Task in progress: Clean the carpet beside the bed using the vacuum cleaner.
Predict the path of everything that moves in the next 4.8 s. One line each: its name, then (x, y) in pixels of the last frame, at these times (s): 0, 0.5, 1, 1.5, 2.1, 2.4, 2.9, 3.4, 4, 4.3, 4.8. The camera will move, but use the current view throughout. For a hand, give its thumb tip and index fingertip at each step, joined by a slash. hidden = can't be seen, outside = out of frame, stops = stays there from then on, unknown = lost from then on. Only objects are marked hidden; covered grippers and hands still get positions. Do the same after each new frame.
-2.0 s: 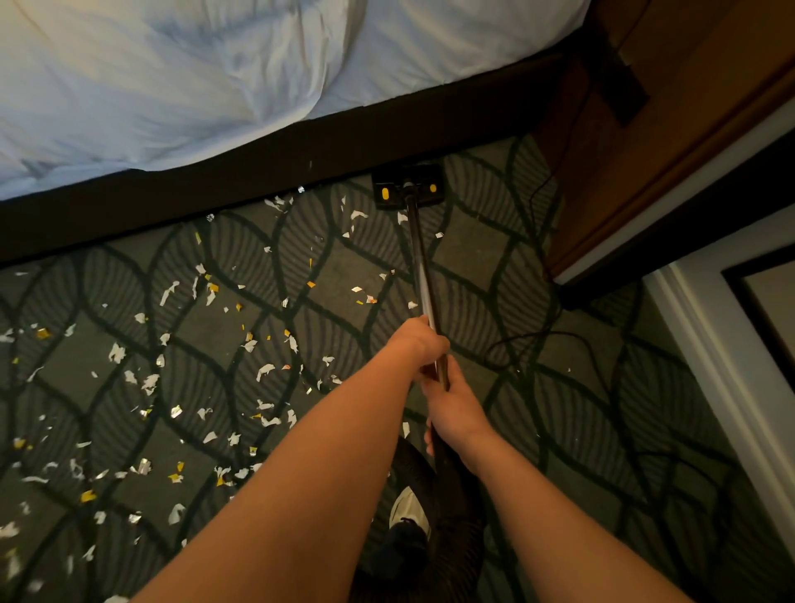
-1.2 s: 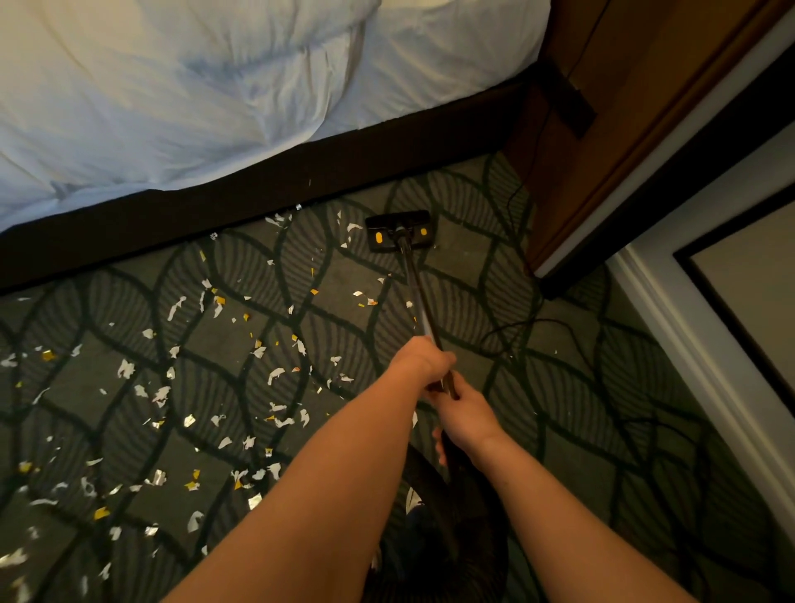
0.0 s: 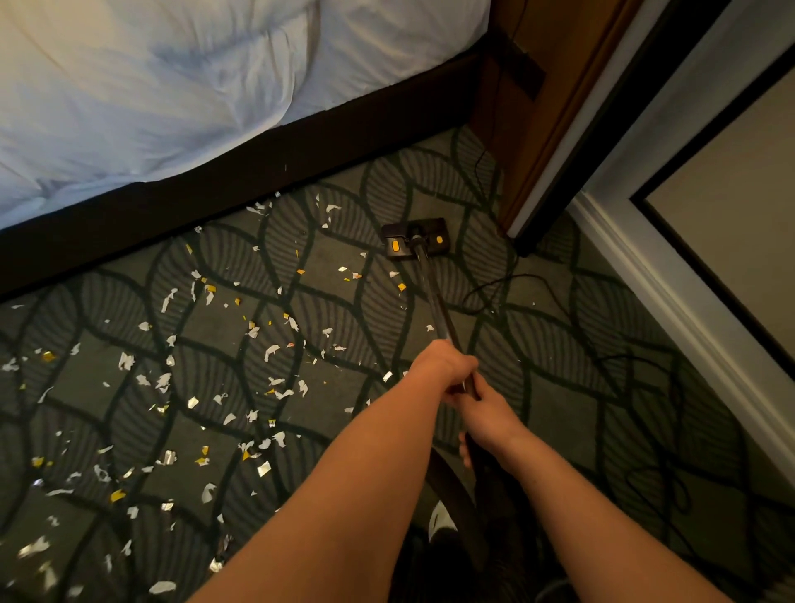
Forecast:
metal vacuum wand with black floor head and hose: (441, 321) (450, 371) (465, 431) (475, 487) (438, 552) outside outside outside outside outside outside
left hand: (472, 362)/(465, 362) (487, 414)/(473, 407) (508, 478)/(499, 479) (535, 549)/(515, 537) outside outside outside outside outside outside outside
right hand: (454, 388)/(452, 369) (471, 449)/(464, 421) (498, 525)/(485, 499) (513, 600)/(504, 556) outside outside outside outside outside outside outside

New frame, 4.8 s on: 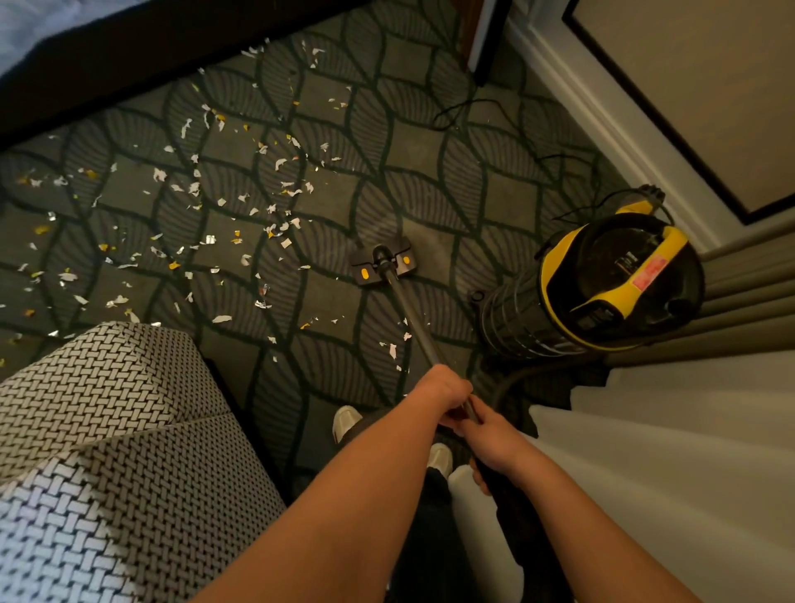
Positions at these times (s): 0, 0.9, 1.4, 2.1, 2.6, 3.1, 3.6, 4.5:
metal vacuum wand with black floor head and hose: (422, 338) (473, 390) (495, 401) (472, 397) (476, 405) (468, 445) (460, 496) (461, 461)
left hand: (467, 387)/(463, 394) (521, 445)/(518, 453) (554, 455)/(548, 467) (492, 433)/(487, 440) (504, 452)/(502, 467) (502, 507)/(502, 523) (502, 567)/(498, 582) (524, 519)/(530, 549)
right hand: (456, 418)/(447, 396) (510, 464)/(507, 454) (559, 488)/(545, 459) (485, 471)/(484, 445) (504, 483)/(495, 469) (498, 533)/(489, 510) (502, 598)/(494, 573) outside/(511, 558)

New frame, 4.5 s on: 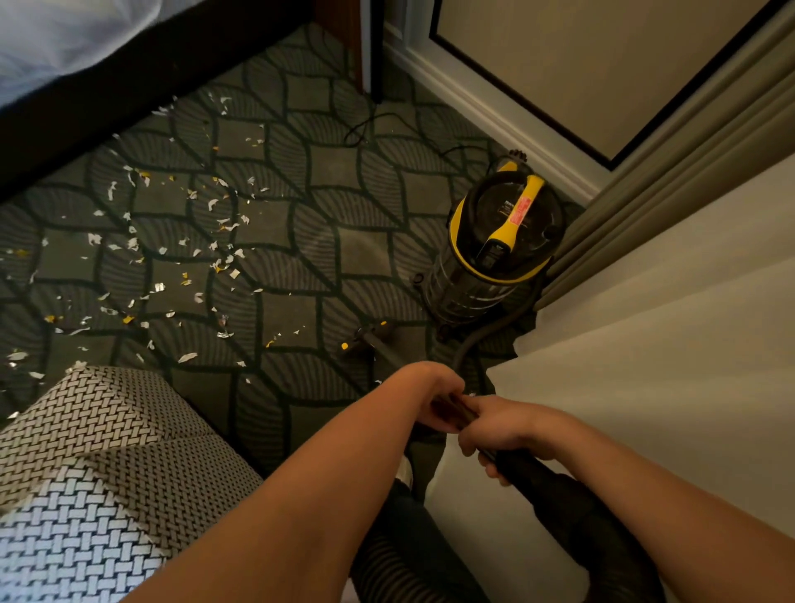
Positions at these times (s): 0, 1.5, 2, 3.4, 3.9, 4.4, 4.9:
metal vacuum wand with black floor head and hose: (400, 364) (283, 56) outside (226, 35) (230, 47) (235, 60) (231, 52)
left hand: (458, 396)/(465, 413) (313, 81)/(306, 97) (251, 30)/(248, 45) (245, 55)/(245, 65) (250, 65)/(248, 74) stops
right hand: (466, 445)/(448, 416) (319, 99)/(321, 99) (251, 32)/(250, 35) (244, 57)/(243, 59) (248, 70)/(247, 69) (249, 77)/(247, 79) (245, 66)/(241, 65)

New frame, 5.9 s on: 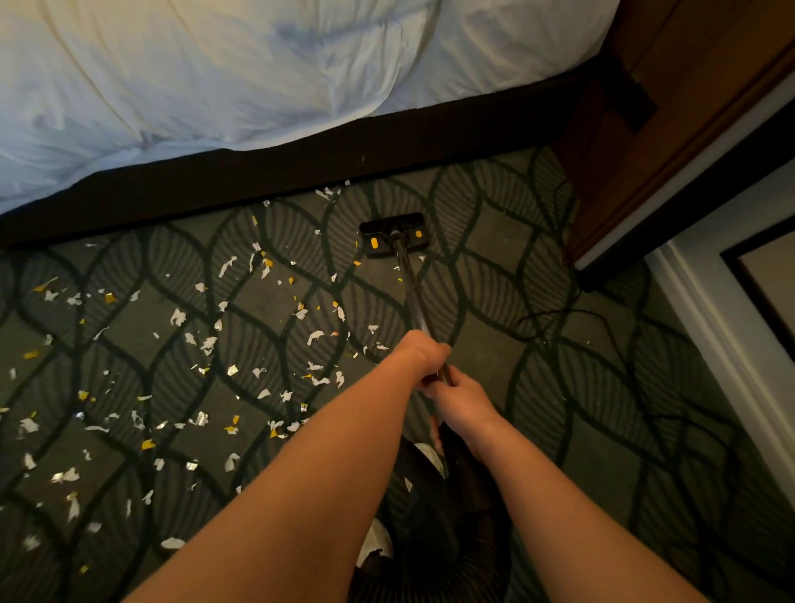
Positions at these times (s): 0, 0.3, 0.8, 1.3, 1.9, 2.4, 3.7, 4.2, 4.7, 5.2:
metal vacuum wand with black floor head and hose: (419, 317) (429, 348) (454, 393) (413, 443) (332, 501) (277, 555) outside outside outside outside
left hand: (442, 348)/(430, 352) (456, 382)/(441, 384) (487, 424)/(457, 415) (436, 467)/(417, 454) (363, 517)/(351, 501) (316, 578)/(305, 548) outside outside outside outside
right hand: (423, 376)/(418, 373) (436, 416)/(430, 412) (460, 510)/(468, 520) (409, 592)/(400, 593) outside outside outside outside outside outside

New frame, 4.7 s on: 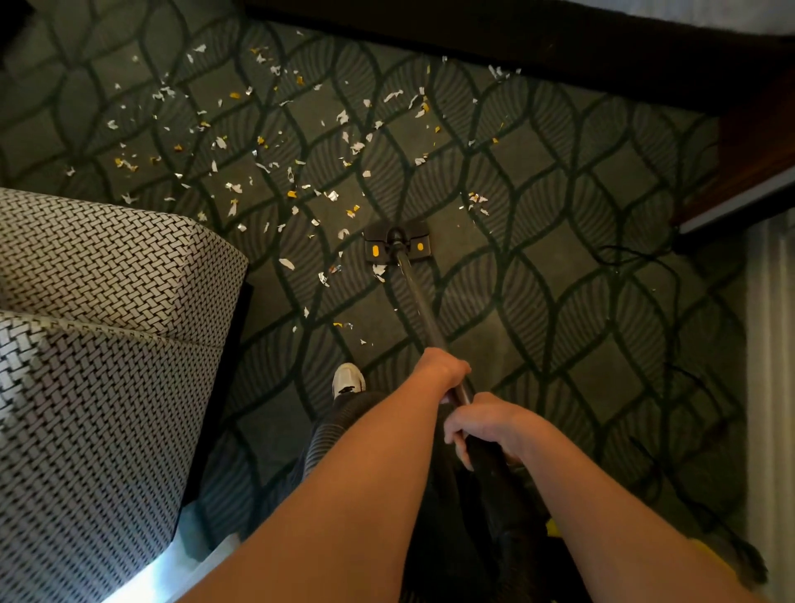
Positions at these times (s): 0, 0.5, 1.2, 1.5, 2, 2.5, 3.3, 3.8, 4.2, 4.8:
metal vacuum wand with black floor head and hose: (431, 327) (440, 330) (504, 249) (500, 262) (499, 268) (496, 299) (509, 277) (463, 273) (463, 290) (439, 330)
left hand: (467, 366)/(456, 372) (474, 365)/(458, 365) (525, 281)/(499, 277) (510, 294)/(498, 285) (504, 303)/(497, 307) (509, 344)/(502, 343) (523, 321)/(508, 313) (481, 309)/(471, 310) (484, 328)/(478, 331) (461, 372)/(453, 377)
right hand: (452, 440)/(450, 445) (461, 443)/(460, 441) (491, 344)/(489, 344) (486, 337)/(483, 343) (490, 352)/(486, 353) (492, 401)/(483, 399) (500, 383)/(496, 386) (467, 360)/(462, 363) (476, 390)/(471, 391) (439, 444)/(434, 443)

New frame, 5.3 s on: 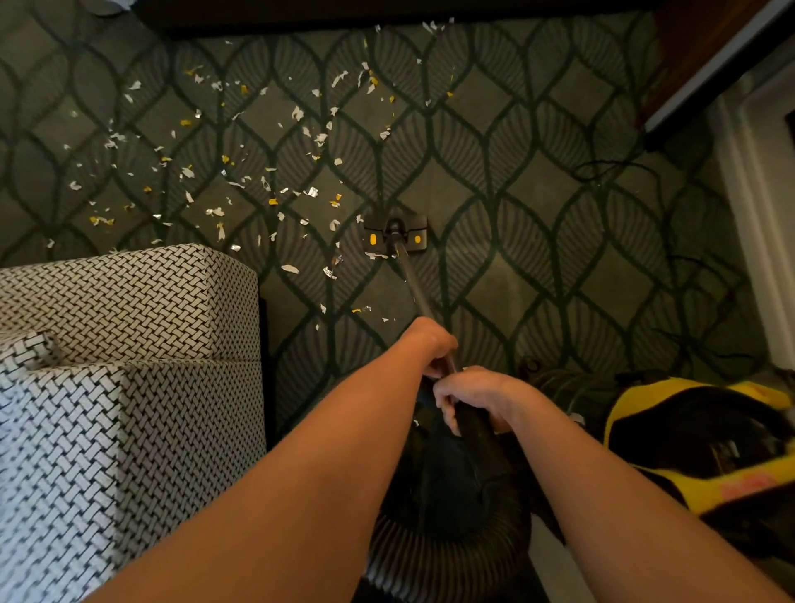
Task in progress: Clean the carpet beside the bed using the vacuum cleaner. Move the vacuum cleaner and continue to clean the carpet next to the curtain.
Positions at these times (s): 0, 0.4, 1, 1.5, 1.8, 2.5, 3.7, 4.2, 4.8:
metal vacuum wand with black floor head and hose: (422, 305) (408, 338) (451, 360) (516, 337) (569, 314) (592, 280) (632, 351) (624, 377) (634, 372)
yellow and black vacuum canister: (683, 448) (683, 448) (683, 448) (683, 448) (683, 448) (683, 448) (683, 448) (691, 457) (698, 439)
left hand: (455, 344)/(446, 350) (443, 377)/(433, 384) (489, 396)/(484, 399) (550, 369)/(536, 369) (582, 348)/(563, 343) (587, 331)/(586, 338) (737, 431)/(729, 436) (750, 480)/(727, 479) (764, 460)/(742, 456)
right hand: (442, 410)/(439, 408) (430, 450)/(429, 453) (503, 473)/(498, 472) (559, 451)/(554, 448) (564, 420)/(557, 419) (572, 374)/(576, 383) (637, 359)/(623, 382) (613, 388)/(609, 402) (631, 392)/(623, 402)

